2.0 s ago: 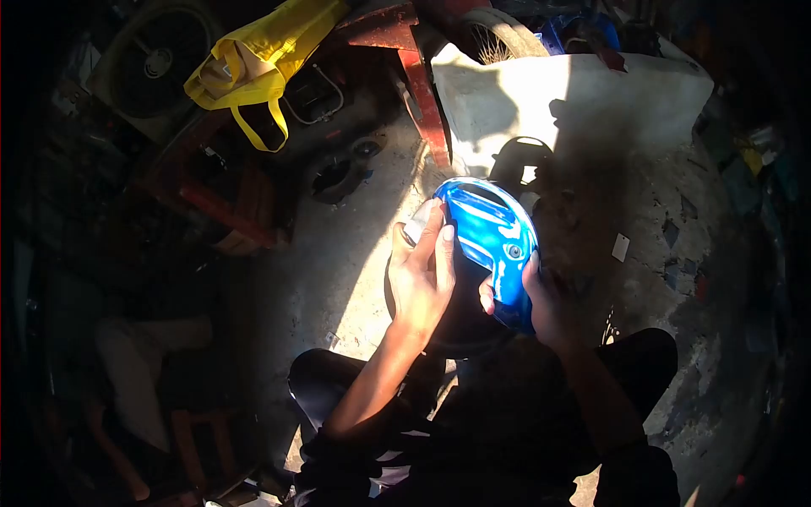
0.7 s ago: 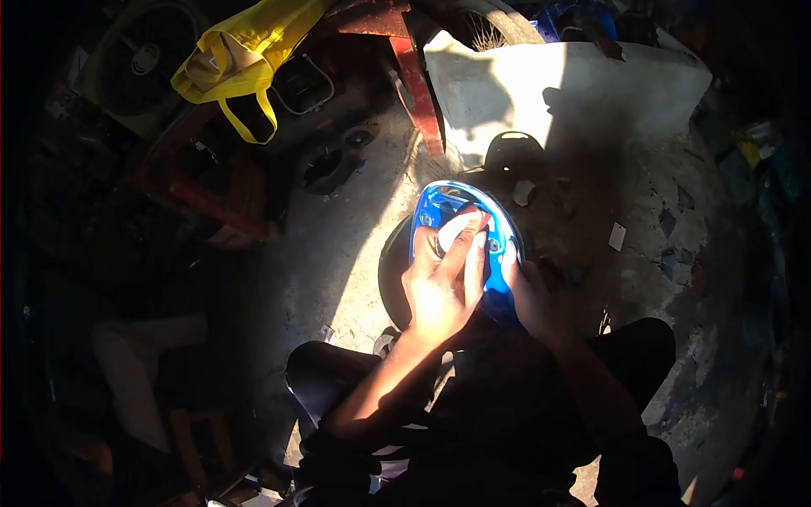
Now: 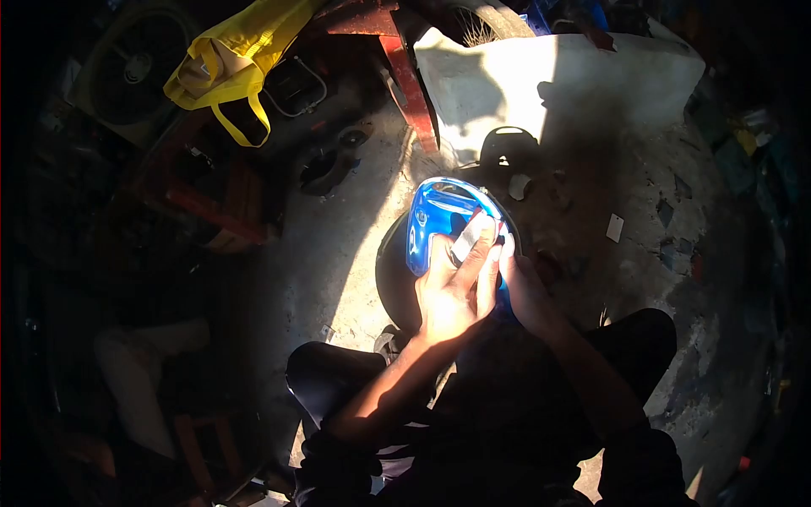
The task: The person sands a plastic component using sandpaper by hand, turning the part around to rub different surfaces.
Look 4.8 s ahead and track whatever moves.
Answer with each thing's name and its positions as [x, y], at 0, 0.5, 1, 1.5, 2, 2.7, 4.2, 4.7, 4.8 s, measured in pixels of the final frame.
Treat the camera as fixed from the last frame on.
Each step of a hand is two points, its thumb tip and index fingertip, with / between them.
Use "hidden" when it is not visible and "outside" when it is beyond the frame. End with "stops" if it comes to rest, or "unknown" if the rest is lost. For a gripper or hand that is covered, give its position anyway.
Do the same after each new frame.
glossy blue plastic cover: [457, 221] [457, 223] [458, 219] [465, 217] [467, 218] [476, 231] [485, 218] stops
folded red-and-white sandpaper: [470, 236] [471, 238] [467, 235] [463, 230] [455, 227] [433, 212] [429, 218] [390, 201] [420, 209]
left hand: [485, 249]/[488, 225] [491, 252]/[493, 226] [484, 245]/[485, 220] [482, 243]/[486, 217] [475, 236]/[473, 209] [462, 234]/[461, 208] [451, 231]/[451, 205] [422, 212]/[410, 184] [447, 225]/[440, 197]
right hand: [508, 236]/[479, 267] [515, 239]/[479, 271] [514, 234]/[491, 278] [514, 233]/[481, 275] [516, 232]/[482, 276] [519, 228]/[476, 281] [545, 221]/[476, 258] [544, 224]/[478, 268] [547, 223]/[478, 267]

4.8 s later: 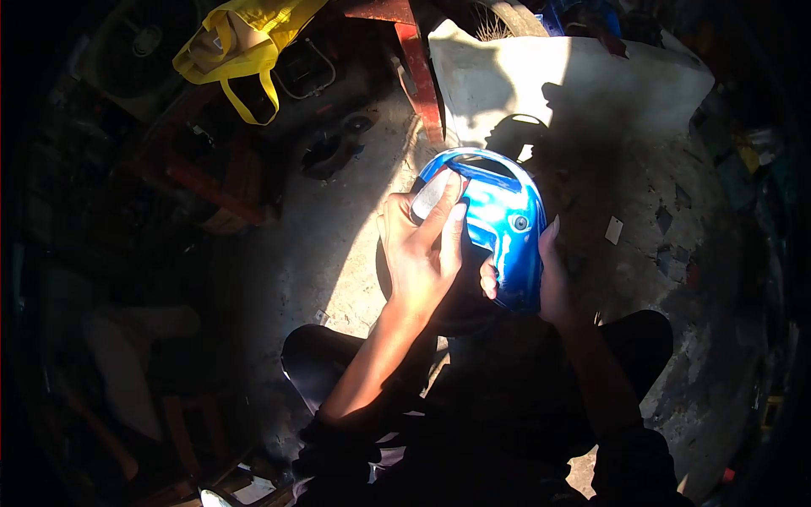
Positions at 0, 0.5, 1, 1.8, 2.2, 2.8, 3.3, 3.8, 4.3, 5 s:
folded red-and-white sandpaper: [435, 193] [422, 195] [400, 183] [406, 183] [420, 195] [451, 203] [417, 195] [395, 183] [402, 187] [434, 198]
left hand: [460, 210]/[455, 182] [449, 204]/[444, 181] [426, 191]/[416, 166] [433, 190]/[424, 164] [445, 209]/[441, 183] [468, 222]/[471, 194] [442, 207]/[439, 180] [422, 190]/[419, 166] [428, 192]/[423, 174] [456, 214]/[454, 188]
right hand: [557, 216]/[487, 255] [547, 219]/[476, 246] [555, 218]/[484, 251] [562, 217]/[487, 240] [564, 218]/[488, 237] [566, 218]/[491, 251] [570, 221]/[490, 236] [567, 221]/[491, 262] [546, 231]/[478, 247] [516, 241]/[486, 275]

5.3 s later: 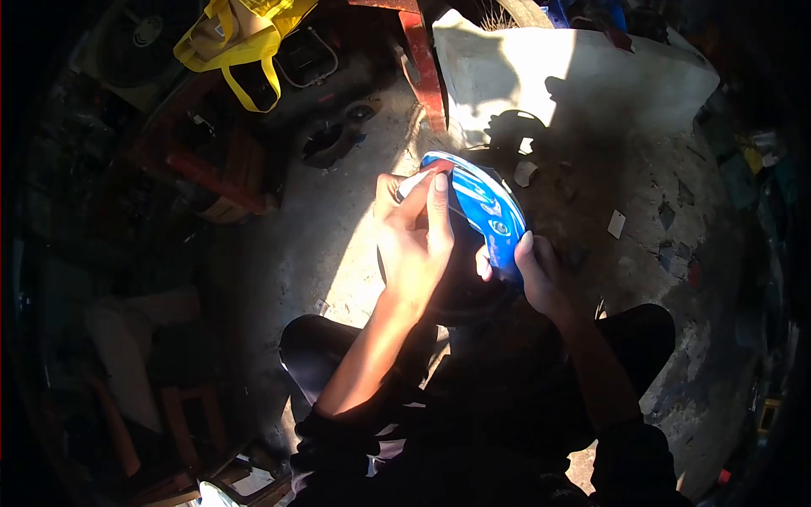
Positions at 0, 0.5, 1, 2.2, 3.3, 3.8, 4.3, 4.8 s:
glossy blue plastic cover: [484, 209] [490, 205] [495, 211] [485, 214] [493, 217] [498, 209] [498, 219] [493, 217]
folded red-and-white sandpaper: [422, 179] [431, 178] [446, 187] [419, 179] [416, 188] [413, 187] [453, 199] [456, 202]
left hand: [446, 186]/[444, 163] [454, 192]/[451, 169] [462, 201]/[465, 177] [435, 185]/[441, 171] [438, 195]/[444, 177] [436, 200]/[434, 174] [474, 222]/[473, 189] [468, 216]/[473, 195]
right hand: [520, 227]/[486, 265] [532, 220]/[490, 258] [526, 226]/[494, 262] [541, 232]/[485, 262] [566, 233]/[483, 236] [574, 222]/[489, 231] [557, 222]/[486, 245] [541, 226]/[480, 254]

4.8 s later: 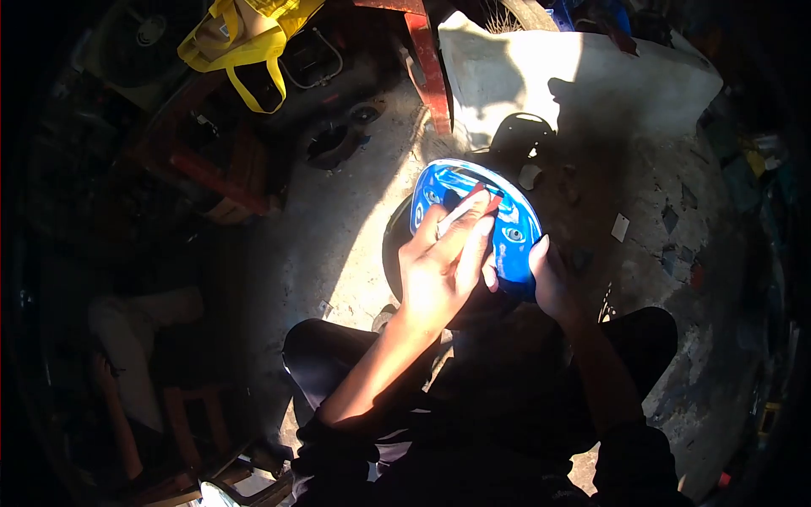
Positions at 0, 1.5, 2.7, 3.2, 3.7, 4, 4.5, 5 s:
glossy blue plastic cover: [501, 223] [487, 214] [481, 224] [482, 221] [489, 215] [485, 217] [500, 212] [496, 214]
folded red-and-white sandpaper: [465, 208] [451, 197] [458, 222] [447, 198] [443, 198] [438, 196] [464, 213] [450, 214]
left hand: [476, 221]/[482, 200] [469, 213]/[466, 196] [465, 212]/[468, 207] [457, 204]/[455, 201] [470, 211]/[457, 181] [455, 211]/[445, 180] [482, 226]/[483, 193] [473, 227]/[471, 201]
right hand: [548, 233]/[488, 259] [498, 236]/[488, 267] [488, 248]/[484, 240] [506, 232]/[485, 263] [519, 227]/[487, 264] [516, 230]/[493, 262] [524, 222]/[499, 256] [519, 233]/[495, 260]

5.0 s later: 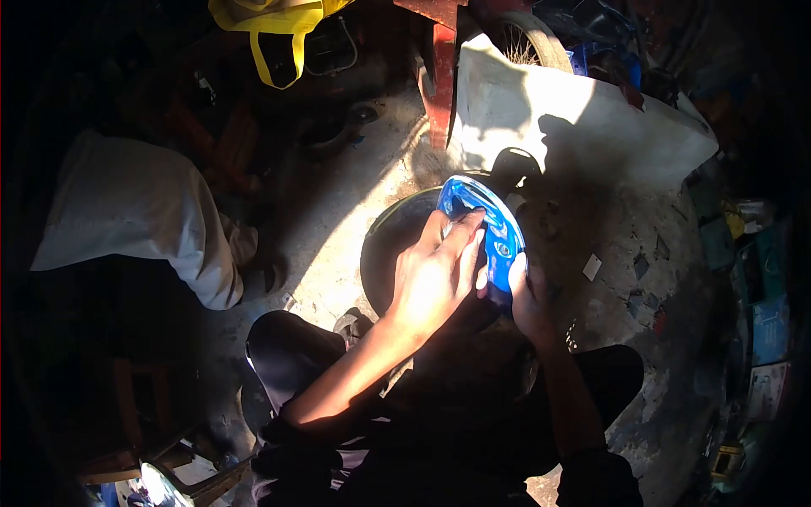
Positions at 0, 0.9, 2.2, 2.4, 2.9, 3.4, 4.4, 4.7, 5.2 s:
folded red-and-white sandpaper: [455, 224] [436, 213] [443, 212] [473, 229] [438, 217] [438, 206] [459, 229] [453, 227] [441, 202]
left hand: [475, 240]/[477, 215] [451, 226]/[456, 201] [459, 223]/[467, 198] [484, 245]/[494, 218] [457, 227]/[464, 203] [449, 219]/[457, 193] [473, 240]/[484, 219] [468, 236]/[475, 214] [456, 223]/[455, 196]

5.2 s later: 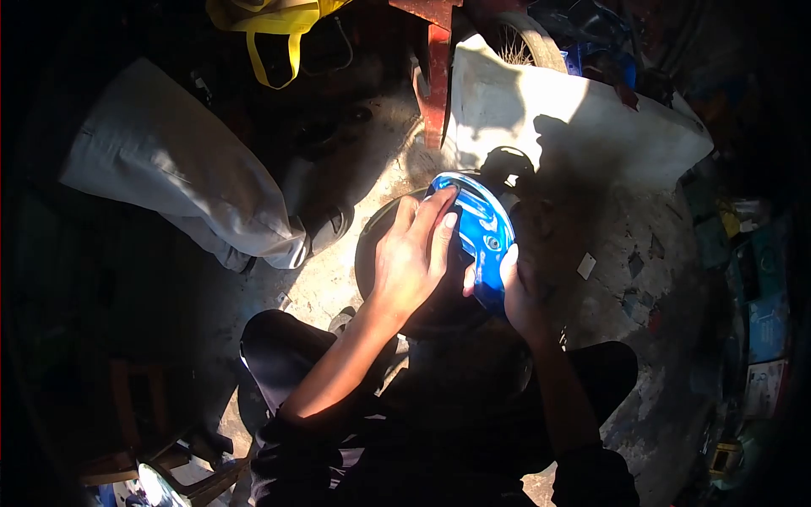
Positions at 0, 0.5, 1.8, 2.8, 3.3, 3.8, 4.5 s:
folded red-and-white sandpaper: [433, 199] [429, 209] [436, 210] [446, 218] [425, 210] [421, 207] [460, 223]
left hand: [448, 219]/[448, 192] [449, 219]/[452, 196] [455, 223]/[457, 193] [468, 232]/[472, 208] [449, 221]/[449, 199] [442, 214]/[439, 202] [478, 240]/[483, 208]
right hand: [512, 242]/[473, 259] [502, 251]/[471, 277] [535, 241]/[481, 246] [491, 254]/[469, 281] [495, 254]/[471, 283] [492, 257]/[470, 282] [508, 241]/[479, 263]

